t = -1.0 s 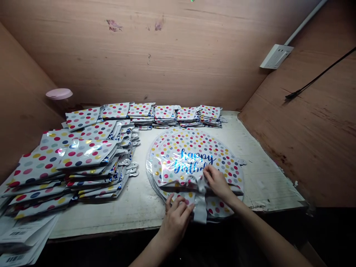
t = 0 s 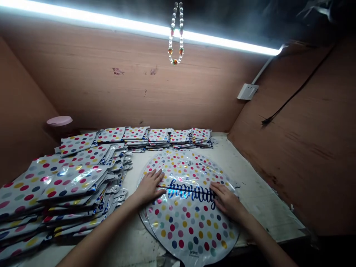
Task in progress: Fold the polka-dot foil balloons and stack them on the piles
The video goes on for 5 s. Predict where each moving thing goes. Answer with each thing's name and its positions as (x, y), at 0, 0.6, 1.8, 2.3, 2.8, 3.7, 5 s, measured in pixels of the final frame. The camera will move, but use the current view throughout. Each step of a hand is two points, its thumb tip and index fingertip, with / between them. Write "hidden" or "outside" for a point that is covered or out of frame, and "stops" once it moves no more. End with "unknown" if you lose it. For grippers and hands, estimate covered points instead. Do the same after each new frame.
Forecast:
polka-dot foil birthday balloon: (186, 174) (181, 177) (169, 104) (184, 227) (171, 194) (172, 212) (177, 202)
left hand: (165, 191)/(166, 174) (143, 183)/(150, 179) (156, 112)/(158, 116) (173, 214)/(182, 210) (157, 215)/(159, 207) (164, 246)/(174, 209) (177, 222)/(178, 196)
right hand: (216, 197)/(209, 185) (222, 193)/(215, 188) (197, 189)/(197, 176) (192, 219)/(185, 218) (181, 201)/(179, 204) (187, 234)/(179, 219) (179, 203)/(179, 188)

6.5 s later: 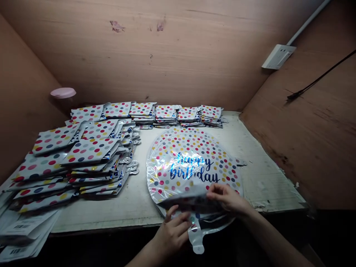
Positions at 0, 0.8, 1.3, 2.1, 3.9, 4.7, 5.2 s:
polka-dot foil birthday balloon: (194, 168) (192, 157) (189, 153) (190, 155) (202, 179) (177, 167) (175, 170)
left hand: (191, 234)/(196, 230) (188, 178)/(184, 159) (177, 176)/(175, 157) (152, 162)/(160, 156) (186, 156)/(193, 154) (169, 174)/(170, 163) (184, 185)/(178, 160)
right hand: (206, 191)/(210, 194) (218, 166)/(219, 164) (220, 178)/(209, 161) (230, 171)/(222, 166) (208, 169)/(224, 153) (187, 168)/(188, 176) (191, 185)/(180, 177)

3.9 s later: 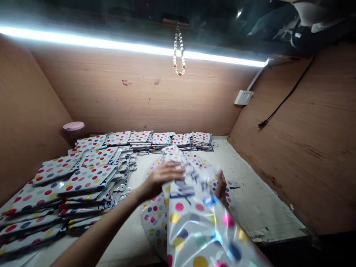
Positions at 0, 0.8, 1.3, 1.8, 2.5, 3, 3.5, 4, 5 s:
polka-dot foil birthday balloon: (195, 204) (171, 192) (170, 196) (176, 207) (176, 203) (130, 162) (99, 154) stops
polka-dot foil birthday balloon: (159, 208) (159, 208) (159, 208) (159, 208) (159, 208) (159, 208) (159, 208) (185, 190) (186, 174)
left hand: (176, 178)/(183, 177) (163, 200)/(164, 188) (178, 212)/(172, 185) (161, 215)/(163, 211) (177, 228)/(177, 198) (114, 174)/(124, 160) (149, 211)/(161, 194) (177, 265)/(183, 250) (152, 181)/(153, 179)
right hand: (201, 193)/(214, 175) (181, 193)/(183, 202) (185, 212)/(174, 203) (186, 206)/(183, 207) (177, 206)/(178, 191) (199, 224)/(195, 205) outside/(192, 259) (194, 220)/(200, 222) (213, 185)/(218, 189)

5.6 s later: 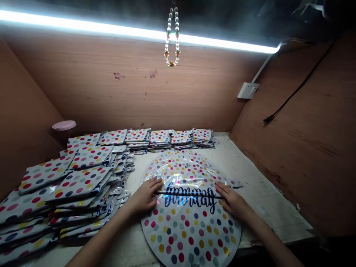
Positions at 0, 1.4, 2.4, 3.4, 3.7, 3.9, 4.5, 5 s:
polka-dot foil birthday balloon: (188, 177) (185, 161) (190, 234) (188, 232) (184, 230) stops
left hand: (155, 200)/(164, 185) (194, 158)/(192, 155) (173, 212)/(184, 204) (178, 233)/(192, 225) (178, 241)/(189, 233) (176, 245)/(188, 233) (181, 237)/(188, 223) (180, 237)/(186, 234)
right hand: (226, 202)/(215, 189) (212, 181)/(209, 176) outside/(213, 243) (203, 217)/(210, 211) (198, 224)/(199, 218) (201, 218)/(209, 218) (195, 231)/(188, 223) (200, 220)/(205, 219)

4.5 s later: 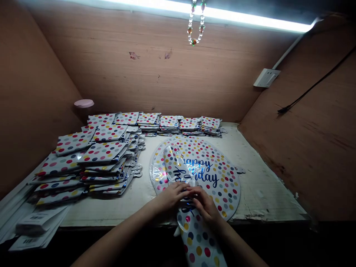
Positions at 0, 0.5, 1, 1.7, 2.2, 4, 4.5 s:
polka-dot foil birthday balloon: (188, 197) (187, 199) (187, 202) (176, 172) (178, 174) (62, 160) (70, 152)
left hand: (186, 202)/(192, 193) (184, 202)/(190, 201) (185, 212)/(193, 211) (179, 178)/(182, 172) (180, 195)/(182, 173) (45, 165)/(64, 155) (97, 169)/(98, 151)
right hand: (199, 197)/(192, 191) (202, 193)/(207, 192) (204, 215)/(190, 202) (189, 176)/(187, 181) (194, 194)/(183, 186) unknown

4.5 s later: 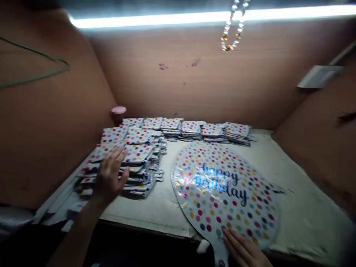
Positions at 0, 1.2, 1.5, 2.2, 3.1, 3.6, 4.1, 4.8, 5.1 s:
polka-dot foil birthday balloon: (221, 187) (208, 194) (204, 179) (209, 177) (210, 162) (208, 156) (237, 207) (198, 184) (197, 185)
left hand: (130, 170)/(132, 153) (204, 257)/(211, 257) (205, 258)/(213, 254) (177, 180)/(185, 176) (189, 152)/(186, 147) (220, 151)/(216, 151) (218, 180)/(224, 180) (192, 195)/(193, 191) (204, 191)/(206, 181)

